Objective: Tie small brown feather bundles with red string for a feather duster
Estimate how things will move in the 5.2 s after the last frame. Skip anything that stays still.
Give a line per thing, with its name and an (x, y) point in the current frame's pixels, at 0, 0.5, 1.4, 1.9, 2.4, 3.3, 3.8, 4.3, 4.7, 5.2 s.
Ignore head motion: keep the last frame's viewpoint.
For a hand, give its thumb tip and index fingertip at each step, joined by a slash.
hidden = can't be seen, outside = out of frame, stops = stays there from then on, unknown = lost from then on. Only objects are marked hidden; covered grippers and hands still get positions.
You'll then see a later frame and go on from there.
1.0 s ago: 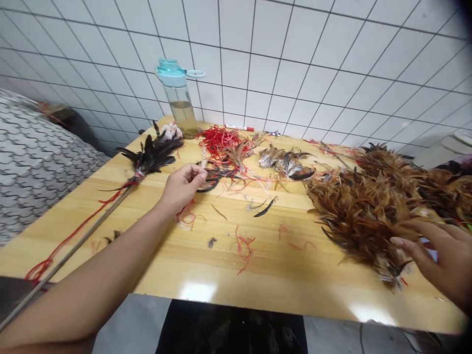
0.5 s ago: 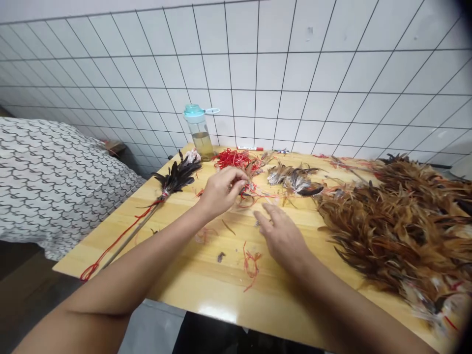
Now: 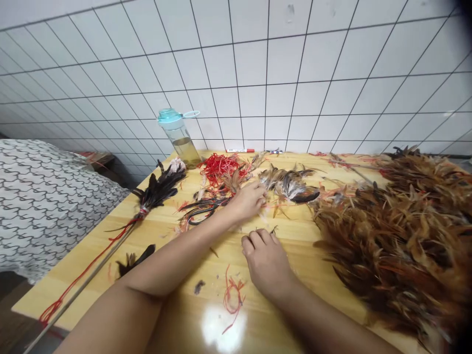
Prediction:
black-handled scissors: (203, 208) (203, 208) (203, 208) (203, 208) (203, 208) (203, 208) (203, 208) (203, 208) (214, 204) (193, 206)
long red string: (274, 204) (274, 205) (277, 190) (264, 173) (264, 169) (271, 127) (241, 147) (220, 181) hidden hidden
left hand: (261, 196)/(267, 197) (271, 211)/(270, 210) (258, 181)/(253, 181) (238, 163)/(234, 162) (240, 165)/(234, 163) (252, 117)/(255, 113) (236, 137)/(240, 138) (216, 182)/(218, 186) (217, 201)/(219, 191) (189, 212)/(194, 201)

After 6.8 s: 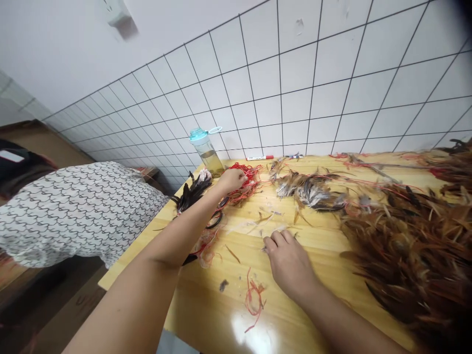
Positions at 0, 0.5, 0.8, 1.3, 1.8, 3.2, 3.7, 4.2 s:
tuft of brown feathers: (237, 191) (237, 179) (235, 176) (238, 191) (245, 234) hidden hidden hidden
left hand: (247, 180)/(244, 184) (243, 164)/(242, 166) (232, 164)/(233, 163) (235, 176)/(237, 169) (257, 234)/(267, 217) outside (291, 191)/(293, 193) (277, 185)/(273, 191)
right hand: (270, 249)/(267, 247) (272, 249)/(266, 247) (270, 249)/(266, 248) (274, 246)/(266, 237) (267, 248)/(267, 226) unknown

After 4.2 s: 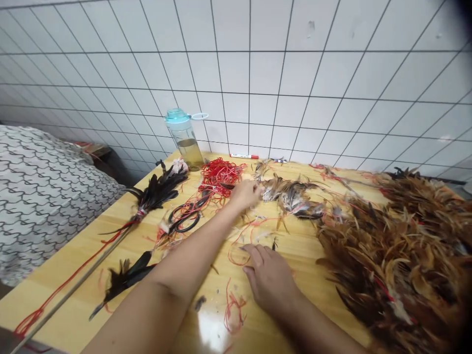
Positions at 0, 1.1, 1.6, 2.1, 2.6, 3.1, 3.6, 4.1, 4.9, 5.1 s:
small brown and white feather bundle: hidden (275, 190) (287, 192) (283, 190) (273, 190) (281, 189) (280, 189) (275, 188) stops
left hand: (262, 188)/(257, 194) (270, 188)/(267, 192) (265, 191)/(263, 193) (263, 189)/(263, 183) (269, 190)/(266, 193) (262, 199)/(263, 195) (263, 187)/(257, 189) (269, 194)/(264, 195) (271, 198)/(264, 199) (269, 194)/(263, 196)
right hand: (248, 267)/(243, 250) (274, 195)/(274, 196) (283, 195)/(282, 196) (277, 197)/(275, 196) (269, 199)/(267, 197) (280, 195)/(275, 200) (278, 195)/(274, 201) (272, 197)/(268, 201) (274, 196)/(276, 210) (273, 197)/(276, 209)

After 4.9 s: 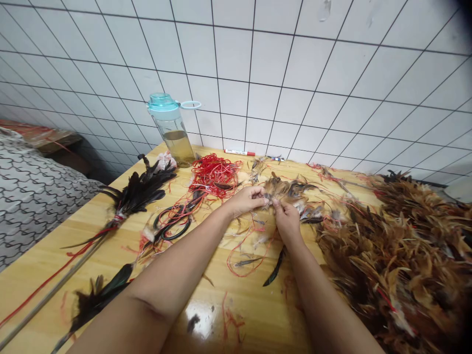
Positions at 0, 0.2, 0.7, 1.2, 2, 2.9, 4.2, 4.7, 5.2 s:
left hand: (272, 202)/(264, 203) (269, 197)/(262, 199) (270, 201)/(264, 202) (272, 202)/(265, 204) (273, 202)/(270, 199) (270, 197)/(264, 197) (272, 199)/(266, 199) (264, 205)/(260, 206) (264, 207)/(258, 207)
right hand: (274, 199)/(276, 214) (273, 200)/(275, 212) (269, 202)/(268, 211) (266, 205)/(263, 210) (268, 205)/(264, 208) (267, 202)/(265, 205) (269, 201)/(267, 207) (278, 196)/(275, 202) (280, 197)/(276, 204)

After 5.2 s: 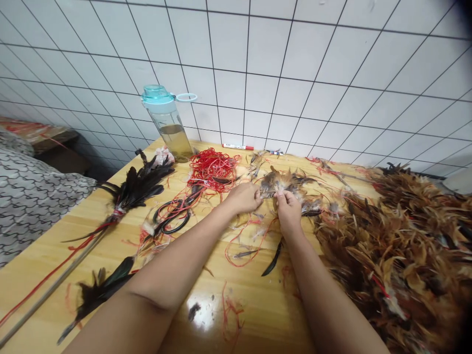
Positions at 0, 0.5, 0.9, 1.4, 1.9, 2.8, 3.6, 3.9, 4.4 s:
left hand: (262, 200)/(257, 200) (268, 195)/(261, 193) (269, 192)/(262, 190) (255, 177)/(253, 178) (263, 191)/(260, 193) (271, 194)/(264, 192) (255, 184)/(258, 184) (260, 189)/(258, 188) (253, 182)/(253, 183)
right hand: (279, 190)/(274, 197) (276, 191)/(270, 196) (269, 195)/(264, 198) unknown

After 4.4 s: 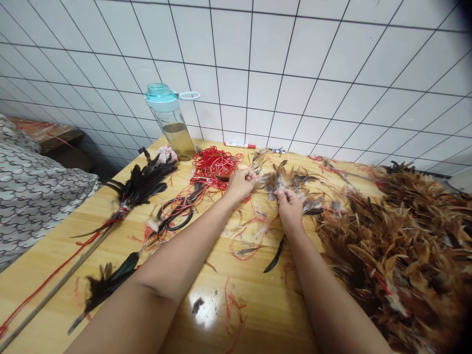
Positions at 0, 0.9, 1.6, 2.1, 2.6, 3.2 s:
left hand: (256, 180)/(256, 181) (272, 193)/(267, 190) (271, 195)/(270, 190) (276, 192)/(272, 195) (269, 182)/(265, 183) (275, 189)/(269, 188)

